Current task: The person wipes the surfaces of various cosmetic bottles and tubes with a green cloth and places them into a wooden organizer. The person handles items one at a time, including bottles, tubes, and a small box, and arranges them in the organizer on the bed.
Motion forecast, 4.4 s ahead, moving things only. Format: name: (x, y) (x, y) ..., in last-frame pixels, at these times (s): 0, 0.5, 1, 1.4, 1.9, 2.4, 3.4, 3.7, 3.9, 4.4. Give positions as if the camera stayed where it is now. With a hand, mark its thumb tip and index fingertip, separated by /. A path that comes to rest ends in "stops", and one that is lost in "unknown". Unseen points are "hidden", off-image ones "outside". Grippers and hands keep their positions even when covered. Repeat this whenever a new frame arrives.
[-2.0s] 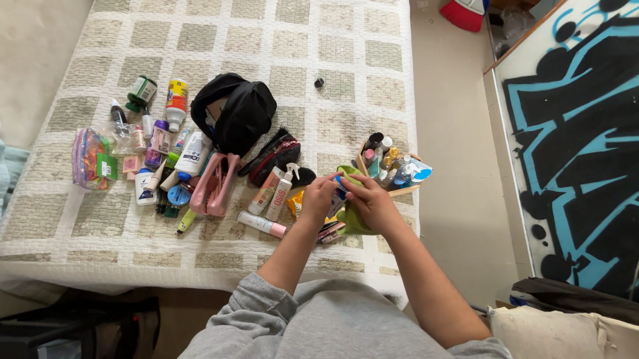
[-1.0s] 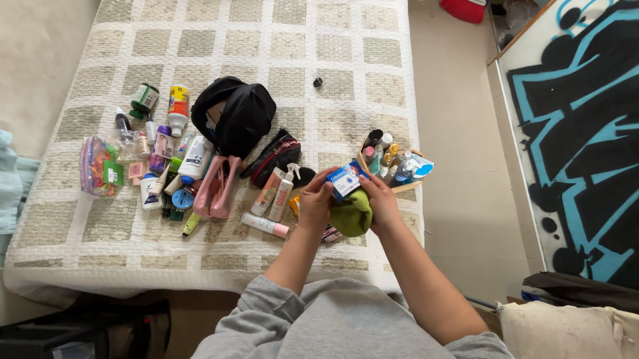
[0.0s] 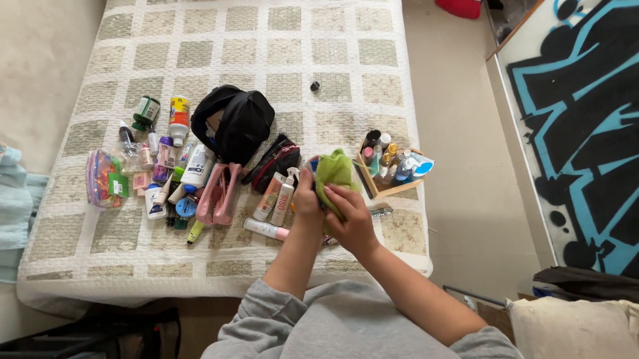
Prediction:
small blue and white box: (313, 166) (314, 187) (332, 179) (350, 197) (384, 181) (396, 175) stops
green cloth: (335, 179) (328, 196) (340, 198) (366, 213) (386, 219) (394, 217) (407, 229) (402, 227) (400, 226) (395, 225)
silver blister pack: (380, 211) (380, 211) (380, 211) (380, 211) (380, 211) (382, 209) (386, 205) (410, 173) hidden hidden
left hand: (308, 168)/(320, 154) (308, 178)/(308, 173) (322, 186)/(328, 181) (341, 192)/(336, 190) (376, 193)/(377, 182) (389, 194)/(392, 184) (382, 214)/(382, 207) (402, 181)/(403, 180) stops
right hand: (327, 209)/(323, 188) (313, 217)/(327, 180) (324, 197)/(343, 175) (377, 197)/(378, 202) (391, 226)/(389, 209) (393, 212)/(392, 190) (415, 239)/(410, 230) (409, 236)/(404, 226) (407, 235)/(402, 225) (403, 234)/(397, 223)

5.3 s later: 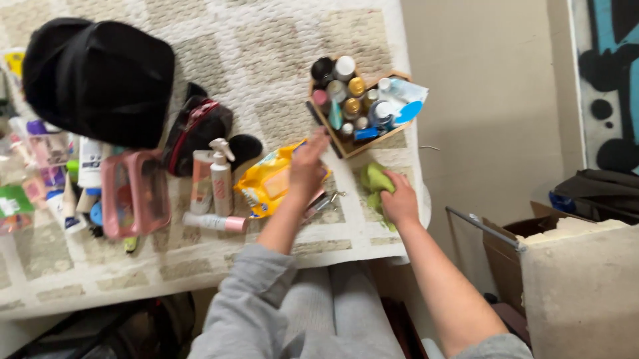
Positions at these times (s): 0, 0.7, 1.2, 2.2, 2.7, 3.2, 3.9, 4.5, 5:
green cloth: (377, 185) (352, 200) (339, 200) (323, 186) (299, 188) (275, 197) (195, 227) (114, 239) (115, 232)
yellow wet wipes pack: (277, 181) (298, 170) (297, 170) (289, 111) stops
left hand: (317, 163)/(328, 137) (283, 188)/(261, 188) (281, 189)/(270, 190) (302, 178)/(290, 181) (268, 218)/(247, 218) (266, 224)/(251, 221) (200, 220)/(206, 217) (153, 215)/(152, 212) (162, 201)/(152, 205)
right hand: (387, 193)/(383, 171) (355, 217)/(351, 194) (343, 212)/(339, 190) (332, 197)/(324, 176) (309, 203)/(297, 183) (286, 209)/(274, 191) (193, 234)/(191, 209) (114, 244)/(113, 219) (111, 243)/(116, 217)

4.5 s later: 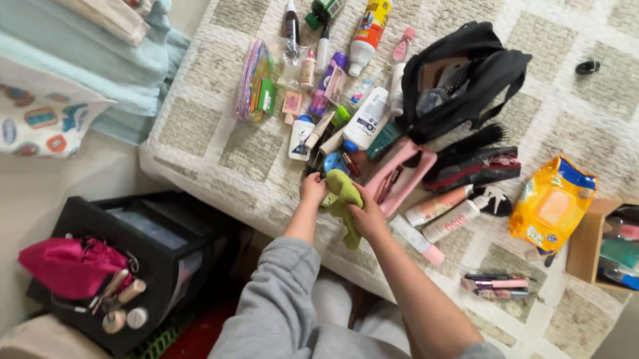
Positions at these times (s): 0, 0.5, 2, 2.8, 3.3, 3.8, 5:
green cloth: (343, 199) (342, 194) (400, 206) (392, 190) (426, 230) (499, 247) (590, 345)
round blue tin: (334, 164) (330, 160) (367, 249) (355, 253) (414, 266) (515, 288) (622, 282)
left hand: (325, 178)/(319, 173) (338, 173)/(324, 167) (374, 228)/(379, 181) (425, 298)/(427, 208) (434, 252)/(433, 229) (490, 280)/(493, 244) (568, 271)/(556, 249)
right hand: (346, 205)/(351, 181) (337, 200)/(347, 179) (391, 204)/(396, 197) (402, 216)/(395, 221) (417, 219)/(414, 231) (477, 251)/(496, 241) (569, 307)/(590, 283)

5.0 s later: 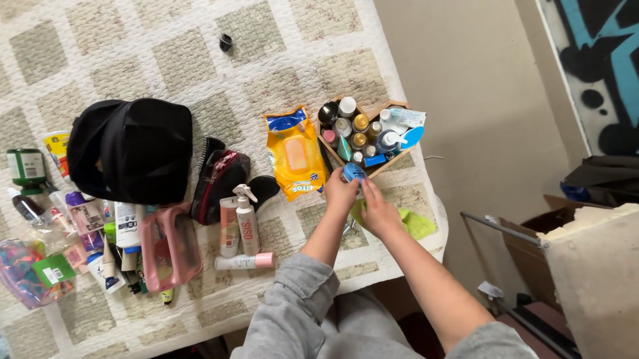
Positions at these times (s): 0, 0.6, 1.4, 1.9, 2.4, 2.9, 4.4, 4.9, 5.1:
green cloth: (407, 221) (407, 221) (328, 210) (277, 232) (341, 233) (370, 214) (396, 228) stops
round blue tin: (353, 173) (353, 173) (368, 211) (373, 222) stops
heart-shaped wooden organizer: (366, 140) (366, 140) (366, 140) (366, 140) (366, 140) (364, 143) (380, 179) (412, 315) (466, 346)
left hand: (356, 179)/(342, 168) (347, 182)/(336, 183) (310, 208)/(301, 203) (285, 220)/(281, 210) (334, 208)/(333, 204) (347, 173)/(331, 169) (345, 190)/(331, 173) (376, 324)/(359, 271) (423, 349)/(397, 293)
right hand: (362, 212)/(363, 180) (358, 211)/(358, 180) (323, 221)/(323, 199) (285, 246)/(287, 209) (346, 237)/(350, 208) (372, 196)/(388, 185) (367, 216)/(391, 205) (376, 339)/(411, 331) outside

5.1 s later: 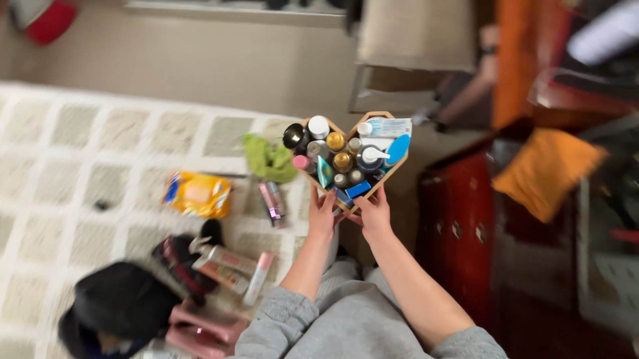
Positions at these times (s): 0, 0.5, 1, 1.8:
heart-shaped wooden organizer: (349, 160) (475, 103) (607, 158) outside
left hand: (337, 186)/(312, 182) (456, 128)/(418, 130) (558, 174)/(517, 158) outside/(614, 176)
right hand: (355, 200)/(382, 180) (470, 148)/(487, 139) (567, 198)/(584, 200) outside

